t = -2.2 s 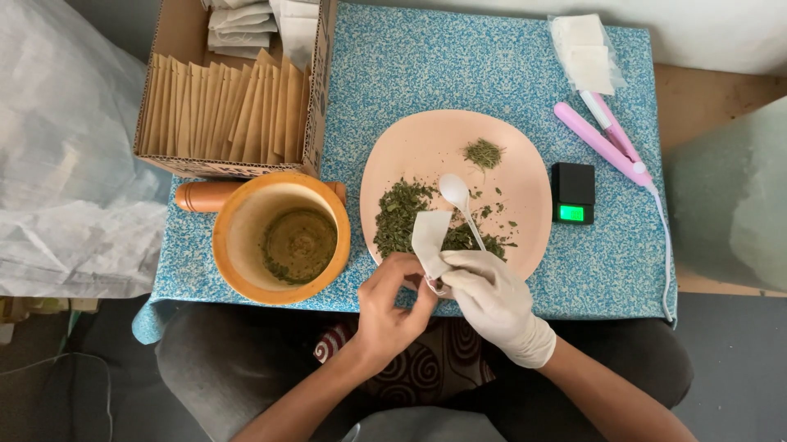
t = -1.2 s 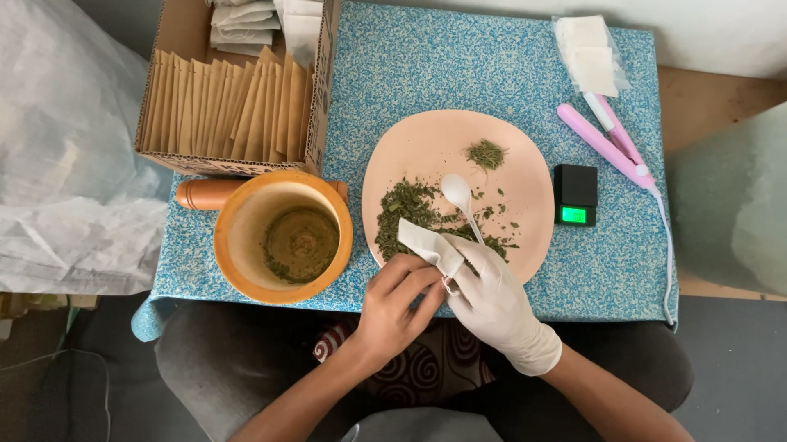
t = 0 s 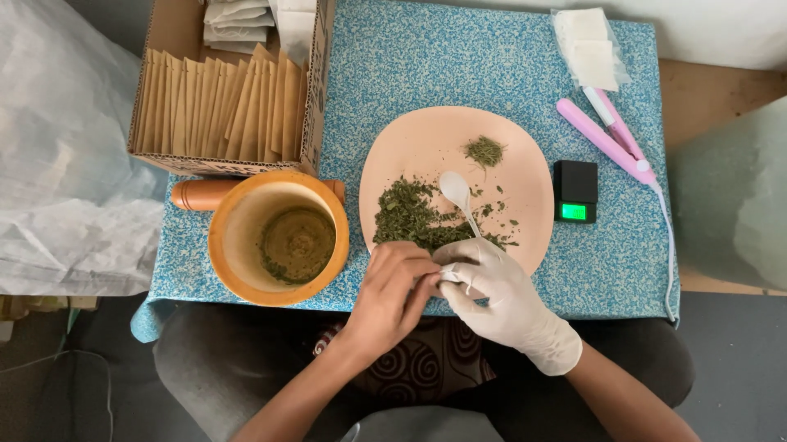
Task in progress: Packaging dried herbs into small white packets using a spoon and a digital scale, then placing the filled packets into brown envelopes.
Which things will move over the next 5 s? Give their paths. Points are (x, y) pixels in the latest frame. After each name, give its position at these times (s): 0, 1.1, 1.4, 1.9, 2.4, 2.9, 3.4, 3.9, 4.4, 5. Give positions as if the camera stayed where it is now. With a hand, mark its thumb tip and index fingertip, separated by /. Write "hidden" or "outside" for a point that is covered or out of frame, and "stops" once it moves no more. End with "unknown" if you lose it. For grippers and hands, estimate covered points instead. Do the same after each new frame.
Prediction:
small white paper packet: (445, 273) (458, 287) (447, 277) (450, 257) (455, 257) (452, 248) (443, 243) (432, 242) (428, 234) (431, 234)
white plastic spoon: (466, 211) (466, 211) (466, 211) (466, 211) (466, 211) (466, 211) (466, 211) (466, 214) (489, 190) (516, 193)
left hand: (435, 275)/(442, 267) (451, 293)/(459, 288) (429, 268)/(438, 267) (464, 264)/(474, 245) (456, 263)/(477, 227) (453, 258)/(463, 216) (441, 260)/(447, 218) (429, 255)/(434, 217) (429, 247)/(429, 206) (431, 244)/(432, 211)
right hand: (437, 281)/(440, 274) (438, 295)/(431, 284) (435, 285)/(414, 277) (463, 270)/(427, 264) (477, 255)/(436, 247) (481, 247)/(458, 238) (474, 234)/(488, 223) (485, 247)/(490, 241) (539, 211)/(524, 200) (587, 185)/(579, 170)

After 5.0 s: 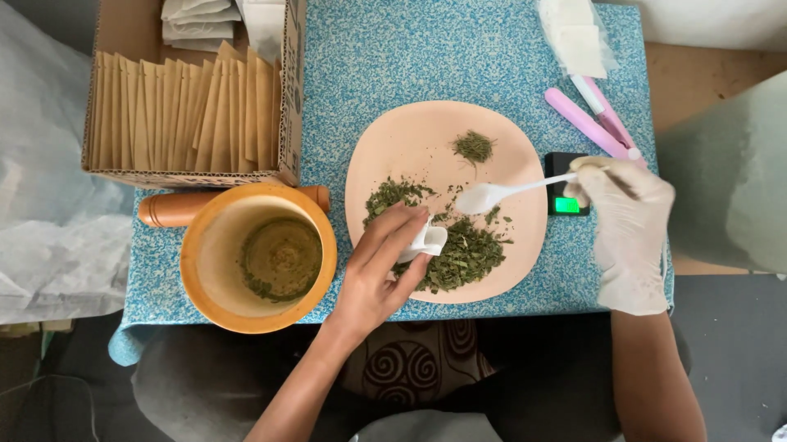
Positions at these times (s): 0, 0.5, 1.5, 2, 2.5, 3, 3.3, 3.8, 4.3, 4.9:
small white paper packet: (425, 241) (421, 246) (422, 249) (422, 246) (421, 247) (426, 252) (429, 256) (432, 261) stops
white plastic spoon: (510, 190) (509, 209) (504, 199) (512, 198) (498, 216) (494, 218) (494, 225) (492, 235) (482, 242) (468, 254)
left hand: (426, 251)/(425, 216) (423, 261)/(422, 222) (428, 263)/(420, 222) (425, 260)/(421, 219) (428, 261)/(420, 218) (436, 267)/(426, 222) (438, 270)/(431, 229) (444, 276)/(438, 233) (447, 278)/(449, 238) (444, 276)/(445, 235)
right hand: (582, 178)/(575, 163) (558, 184)/(553, 175) (553, 169)/(550, 169) (575, 170)/(565, 171) (568, 187)/(560, 189) (566, 199)/(556, 199) (561, 202)/(555, 201) (550, 215)/(552, 209) (524, 225)/(533, 217) (493, 247)/(509, 237)

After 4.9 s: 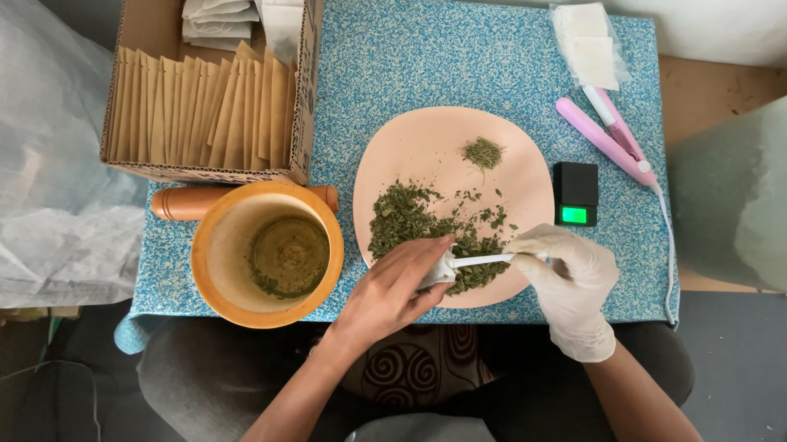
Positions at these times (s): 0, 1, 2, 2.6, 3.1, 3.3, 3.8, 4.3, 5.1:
small white paper packet: (439, 269) (434, 265) (430, 261) (432, 263) (429, 263) stops
white plastic spoon: (473, 260) (496, 246) (506, 231) (510, 224) (503, 243) (502, 243) (515, 206) (502, 211) (502, 211)
left hand: (449, 281)/(452, 240) (443, 279)/(443, 239) (440, 276)/(439, 236) (441, 277)/(440, 238) (441, 279)/(438, 235) (440, 279)/(430, 232) (439, 276)/(427, 229) (444, 272)/(434, 228) (445, 271)/(436, 229)
right hand: (499, 254)/(515, 245) (570, 230)/(561, 227) (572, 201)/(560, 192) (580, 194)/(569, 190) (583, 239)/(572, 236) (581, 254)/(576, 243) (567, 187)/(580, 163) (490, 241)/(487, 217) (454, 264)/(454, 234)

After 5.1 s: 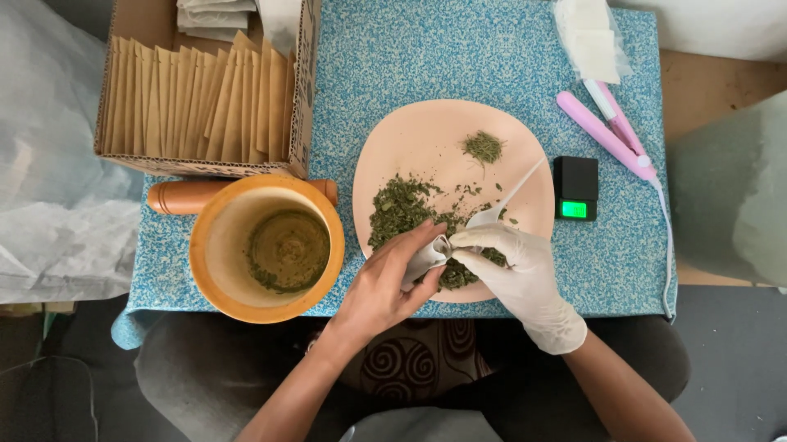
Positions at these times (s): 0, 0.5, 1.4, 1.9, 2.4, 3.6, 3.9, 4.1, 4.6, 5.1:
left hand: (445, 267)/(437, 224) (444, 268)/(437, 227) (444, 268)/(437, 226) (443, 267)/(434, 225) (439, 271)/(430, 225) (434, 270)/(421, 223) (447, 279)/(421, 214) (442, 276)/(424, 215) (440, 279)/(428, 224) (427, 266)/(422, 220)
right hand: (454, 260)/(454, 229) (463, 257)/(467, 232) (465, 255)/(460, 249) (475, 245)/(473, 237) (471, 140)/(471, 134) (437, 243)/(434, 233) (445, 245)/(445, 231) (434, 257)/(442, 244) (433, 256)/(441, 244) (503, 195)/(494, 166)

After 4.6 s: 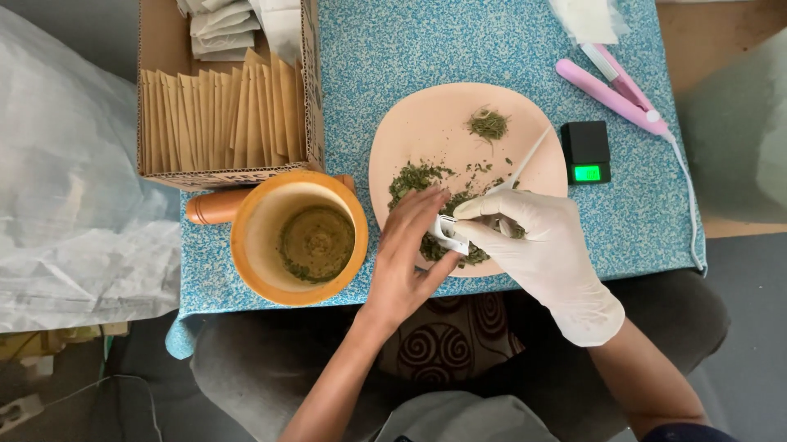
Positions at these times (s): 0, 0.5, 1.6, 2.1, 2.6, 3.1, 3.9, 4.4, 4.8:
small white paper packet: (446, 233) (440, 225) (431, 216) (434, 216) (436, 215) (437, 216) (429, 224) stops
white plastic spoon: (516, 173) (516, 173) (506, 162) (495, 182) (496, 174) (498, 174) (485, 178) (485, 185) (469, 196)
left hand: (464, 249)/(445, 196) (449, 238)/(439, 194) (448, 234)/(420, 187) (452, 237)/(423, 187) (453, 234)/(427, 185) (453, 234)/(430, 187) (447, 238)/(423, 190) stops
right hand: (454, 225)/(460, 213) (513, 159)/(501, 134) (520, 166)/(518, 168) (504, 170)/(501, 193) (501, 178)/(504, 177) (503, 175)/(507, 178) (498, 170)/(470, 170) (500, 175)/(472, 183) (503, 180)/(468, 198)

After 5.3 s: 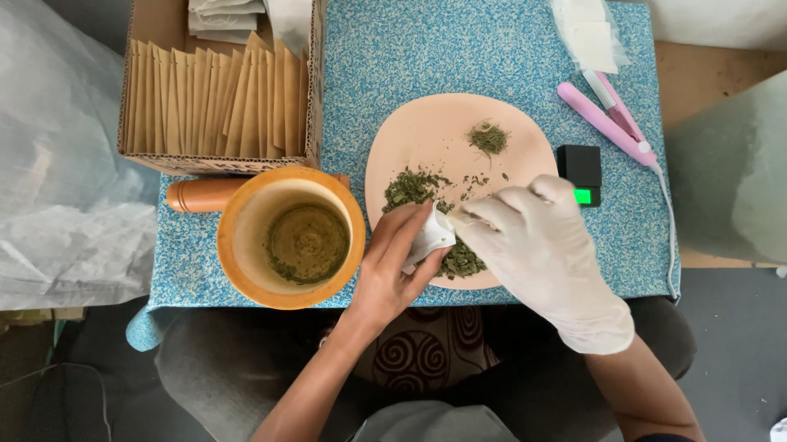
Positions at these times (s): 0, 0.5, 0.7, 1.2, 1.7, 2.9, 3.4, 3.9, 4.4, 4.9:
white plastic spoon: (457, 220) (469, 210) (469, 214) (556, 182) (490, 194) (500, 179) (496, 191) (496, 192) (488, 201) (482, 208)
right hand: (477, 207)/(463, 224) (496, 196)/(468, 204) (497, 203)/(465, 210) (567, 175)/(557, 188) (483, 186)/(498, 195) (491, 177)/(494, 177) (495, 188)/(491, 188) (493, 191)/(488, 188) (487, 195)/(486, 201) (517, 195)/(492, 214)

